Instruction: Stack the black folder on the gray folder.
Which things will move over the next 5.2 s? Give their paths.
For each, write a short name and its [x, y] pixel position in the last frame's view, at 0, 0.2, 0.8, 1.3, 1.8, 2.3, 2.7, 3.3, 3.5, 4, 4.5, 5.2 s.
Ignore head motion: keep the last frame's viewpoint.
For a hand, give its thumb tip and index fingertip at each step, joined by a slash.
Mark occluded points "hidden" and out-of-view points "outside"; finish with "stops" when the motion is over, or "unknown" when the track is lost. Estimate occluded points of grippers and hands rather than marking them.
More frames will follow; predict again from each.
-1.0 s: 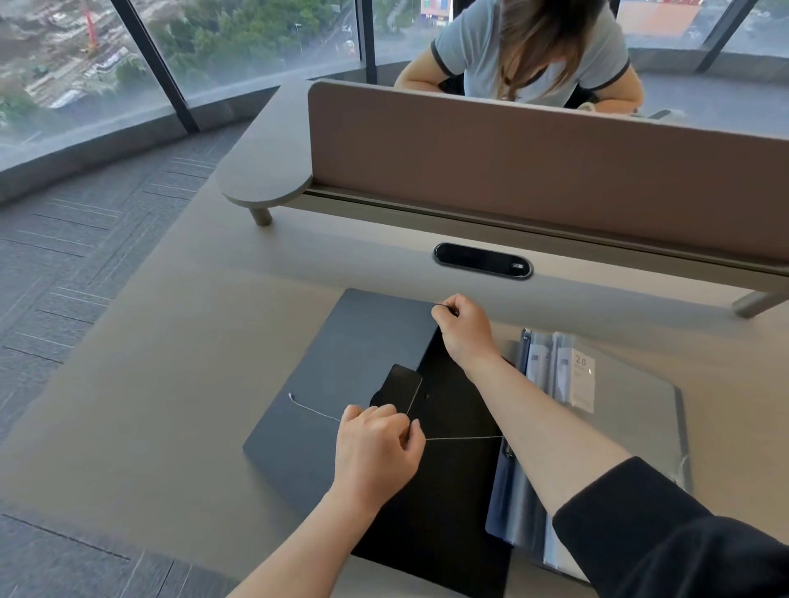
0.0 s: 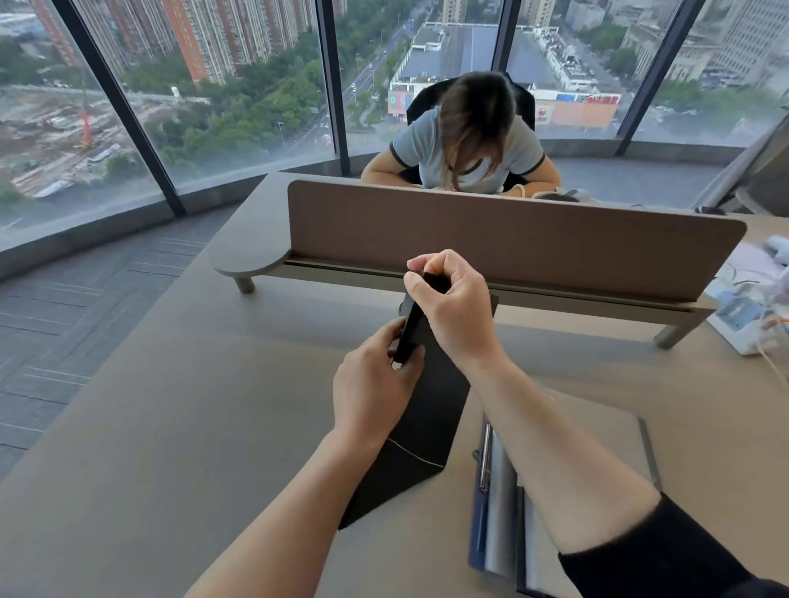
black folder: [419, 401] [414, 373] [419, 327] [461, 305] [521, 273] [553, 278] [608, 334] [616, 495] [614, 509] [604, 508] [606, 511] [574, 498]
gray folder with label: [600, 450] [600, 450] [600, 450] [600, 450] [600, 450] [600, 450] [600, 450] [600, 450] [600, 450] [537, 450] [535, 453] [507, 441]
translucent gray folder: [503, 506] [503, 506] [503, 506] [503, 506] [503, 506] [503, 506] [503, 506] [503, 506] [503, 506] [503, 506] [503, 506] [502, 411]
blue clipboard folder: [481, 493] [481, 493] [481, 493] [481, 493] [481, 493] [481, 493] [481, 493] [481, 493] [481, 493] [481, 493] [481, 493] [481, 556]
thin elastic cord: [413, 455] [409, 439] [387, 419] [403, 425] [443, 419] [450, 458] stops
left hand: [417, 342]/[407, 316] [405, 334]/[410, 330] [361, 280]/[369, 273] [389, 282]/[397, 272] [457, 350]/[458, 319] [448, 382]/[461, 378] [489, 372]/[501, 377] [555, 477]/[547, 466] [558, 492]/[552, 482] [557, 496]/[537, 474] [549, 483]/[528, 476] [527, 476]/[493, 457]
right hand: [410, 276]/[424, 288] [399, 280]/[414, 275] [495, 319]/[520, 295] [550, 308]/[539, 305] [624, 288]/[615, 296] [666, 294]/[655, 305] [710, 338]/[701, 335] [682, 488]/[673, 483] [675, 504]/[663, 500] [662, 505]/[658, 502] [667, 516]/[674, 522] [639, 507]/[637, 509]

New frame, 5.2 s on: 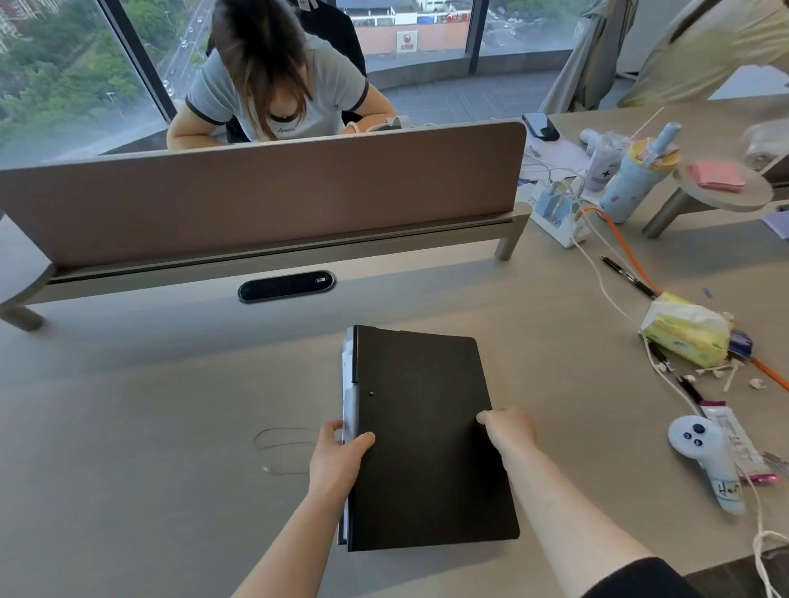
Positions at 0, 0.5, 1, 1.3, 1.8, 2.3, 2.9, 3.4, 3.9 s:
black folder: [427, 435] [419, 438] [423, 434] [397, 430] [224, 434] outside outside outside outside
gray folder with label: [351, 407] [343, 408] [344, 404] [314, 410] [47, 451] outside outside outside outside
blue clipboard folder: [341, 530] [330, 534] [334, 531] [311, 544] hidden hidden hidden hidden hidden
left hand: [375, 434]/[348, 424] [380, 433]/[366, 452] [379, 428]/[373, 447] [348, 423]/[341, 440] [143, 437]/[154, 457] outside outside outside outside
right hand: [484, 421]/[484, 422] [473, 422]/[486, 423] [480, 418]/[479, 420] [454, 402]/[449, 403] [298, 392]/[297, 397] [99, 433]/[98, 442] [54, 445]/[63, 449] [59, 449]/[88, 448] [47, 453]/[80, 445]

